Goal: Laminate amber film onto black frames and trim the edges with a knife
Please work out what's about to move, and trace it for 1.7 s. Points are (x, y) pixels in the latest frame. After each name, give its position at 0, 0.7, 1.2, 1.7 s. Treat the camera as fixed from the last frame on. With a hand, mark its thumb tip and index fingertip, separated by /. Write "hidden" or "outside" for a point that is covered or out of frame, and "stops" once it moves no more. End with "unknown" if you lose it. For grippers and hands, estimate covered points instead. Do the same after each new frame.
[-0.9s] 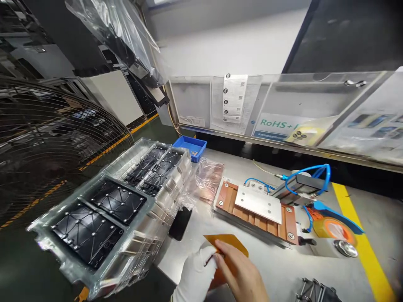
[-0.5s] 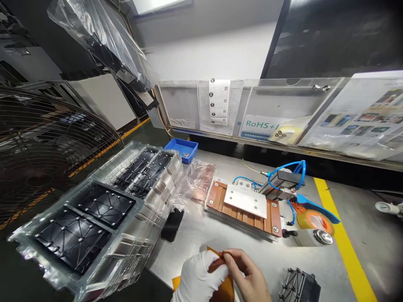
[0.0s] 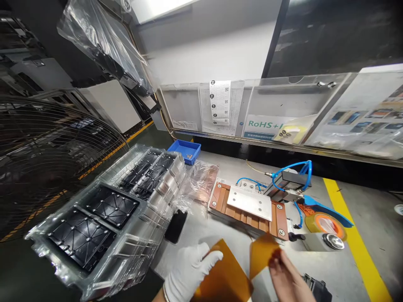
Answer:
stack of amber film sheets: (223, 277) (200, 248) stops
single amber film strip: (263, 257) (266, 280) (255, 263) (255, 221)
left hand: (214, 252)/(202, 265) (228, 241)/(231, 243) (235, 243)/(233, 250) (234, 209)/(229, 215)
right hand: (282, 253)/(280, 250) (262, 257)/(263, 265) (274, 259)/(260, 258) (281, 226)/(283, 239)

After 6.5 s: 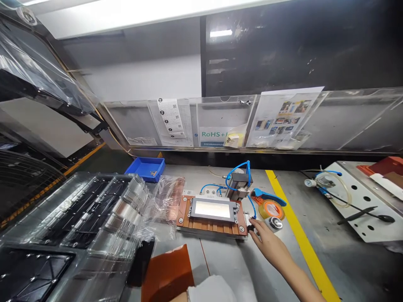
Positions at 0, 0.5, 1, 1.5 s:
black plastic frame: (213, 210) (213, 210) (215, 245) (215, 275)
left hand: (244, 300)/(243, 295) (193, 212)/(191, 207) (190, 237)/(189, 233) (180, 252)/(182, 238)
right hand: (252, 231)/(248, 224) (234, 215)/(234, 216) (245, 254)/(240, 249) (244, 279)/(233, 268)

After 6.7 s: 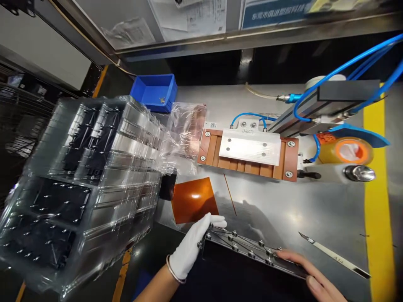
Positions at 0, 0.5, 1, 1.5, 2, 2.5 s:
black plastic frame: (252, 262) (252, 252) (251, 257) (240, 253) (236, 256) (234, 256)
left hand: (208, 215)/(224, 220) (211, 212)/(226, 219) (207, 213)/(219, 215) (220, 246)/(222, 251) (232, 252)/(239, 252) (235, 253)/(240, 255)

